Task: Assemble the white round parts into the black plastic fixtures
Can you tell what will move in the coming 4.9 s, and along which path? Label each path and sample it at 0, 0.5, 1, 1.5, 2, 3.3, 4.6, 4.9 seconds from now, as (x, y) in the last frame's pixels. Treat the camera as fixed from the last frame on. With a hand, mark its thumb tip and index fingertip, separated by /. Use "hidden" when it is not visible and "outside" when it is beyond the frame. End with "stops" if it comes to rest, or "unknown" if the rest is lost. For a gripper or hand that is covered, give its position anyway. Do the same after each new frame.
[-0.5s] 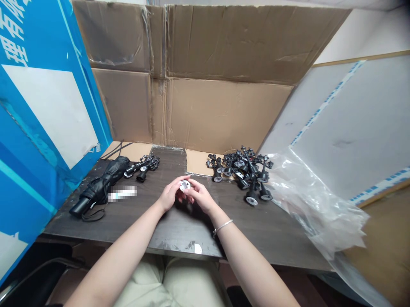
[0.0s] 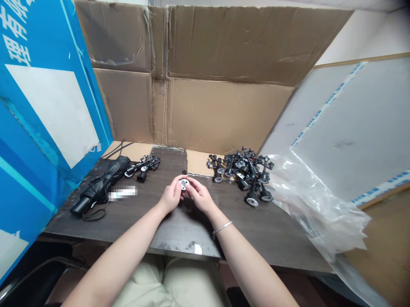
black plastic fixture with white round base: (184, 184) (184, 183) (183, 182) (153, 176) (146, 173) (144, 179) stops
black plastic fixture with white round base: hidden hidden hidden hidden hidden (253, 165) (268, 151) (272, 147)
left hand: (181, 182)/(186, 177) (182, 182)/(187, 177) (179, 180)/(184, 176) (156, 182)/(159, 175) (152, 183)/(155, 178) (172, 184)/(174, 183) stops
right hand: (185, 185)/(182, 179) (186, 185)/(183, 179) (185, 188)/(182, 177) (183, 189)/(181, 180) (183, 187)/(181, 180) (253, 168)/(248, 165) unknown

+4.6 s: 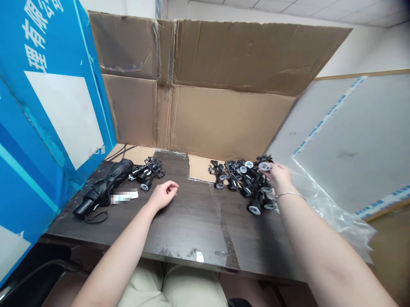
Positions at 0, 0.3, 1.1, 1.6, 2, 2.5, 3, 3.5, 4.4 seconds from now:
black plastic fixture with white round base: (271, 159) (275, 155) (186, 185) (184, 188) stops
left hand: (176, 189)/(178, 189) (176, 190)/(178, 189) (188, 197)/(184, 178) (185, 194)/(185, 178) (183, 195)/(183, 180) (181, 192)/(179, 179) (178, 192)/(178, 178) (179, 193)/(180, 180) (181, 192)/(182, 182)

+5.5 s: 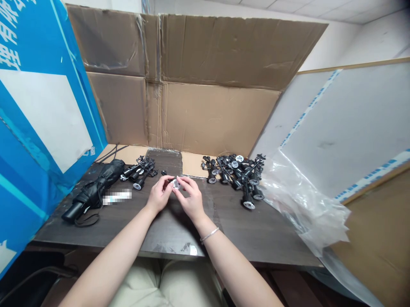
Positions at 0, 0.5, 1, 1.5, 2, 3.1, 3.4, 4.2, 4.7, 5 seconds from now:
right hand: (176, 189)/(175, 177) (173, 190)/(177, 175) (177, 186)/(176, 177) (177, 187)/(176, 177) (177, 187)/(175, 178) (177, 190)/(178, 181) (177, 190)/(181, 182) (179, 184)/(178, 181) (178, 185)/(175, 182) (179, 185)/(175, 183)

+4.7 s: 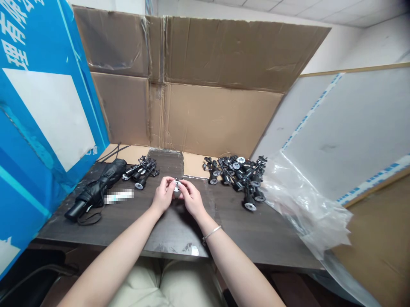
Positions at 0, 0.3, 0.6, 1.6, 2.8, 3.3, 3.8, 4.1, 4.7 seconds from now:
black plastic fixture with white round base: (177, 185) (178, 187) (179, 187) (179, 186) (182, 188) (183, 188) (182, 188) (182, 189) (180, 193)
left hand: (175, 182)/(175, 182) (176, 184)/(178, 183) (178, 184)/(179, 184) (174, 183)/(181, 182) (191, 212)/(187, 185) (188, 202)/(186, 181) (178, 188)/(184, 181) (178, 189)/(184, 181) (183, 196)/(185, 187)
right hand: (180, 185)/(177, 182) (181, 185)/(177, 184) (183, 184)/(177, 183) (178, 187)/(175, 183) (177, 190)/(177, 189) (179, 187)/(178, 185) (185, 182)/(181, 189) (183, 183)/(179, 185) (180, 190)/(178, 189)

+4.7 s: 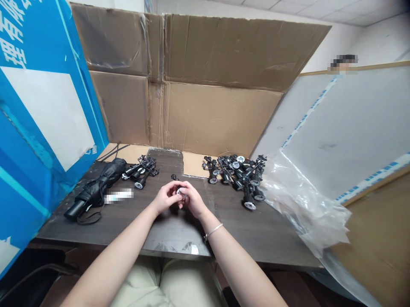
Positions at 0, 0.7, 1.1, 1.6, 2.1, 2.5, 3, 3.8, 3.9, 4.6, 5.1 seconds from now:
right hand: (179, 190)/(178, 189) (178, 191)/(179, 191) (177, 192)/(178, 192) (183, 184)/(180, 180) (179, 186)/(179, 183) (177, 189)/(175, 185) (178, 190)/(177, 187) (174, 192)/(175, 183) (174, 192)/(175, 183) (179, 187)/(180, 185) (177, 191)/(176, 189)

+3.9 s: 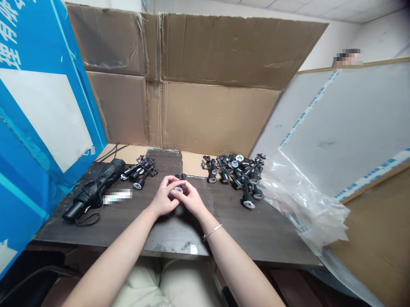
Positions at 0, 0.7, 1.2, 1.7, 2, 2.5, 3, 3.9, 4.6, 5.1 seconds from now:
black plastic fixture with white round base: (178, 188) (178, 190) (178, 191) (176, 192) (178, 190) (177, 190) (174, 186) (155, 174) stops
black plastic fixture with white round base: (247, 200) (247, 200) (247, 200) (247, 200) (247, 200) (247, 200) (247, 200) (247, 200) (248, 198) (258, 192)
left hand: (178, 196)/(185, 183) (183, 196)/(186, 183) (182, 198)/(187, 186) (182, 197)/(188, 188) (182, 196)/(186, 185) (183, 198)/(184, 181) (177, 190)/(179, 180) (160, 186)/(158, 183) (168, 182)/(169, 182) (168, 182)/(169, 182)
right hand: (173, 192)/(173, 183) (177, 187)/(179, 185) (176, 191)/(175, 189) (176, 191)/(175, 188) (176, 188)/(175, 187) (180, 184)/(174, 185) (177, 185)/(176, 179) (174, 188)/(176, 183) (241, 202)/(243, 193) (257, 184)/(256, 184)

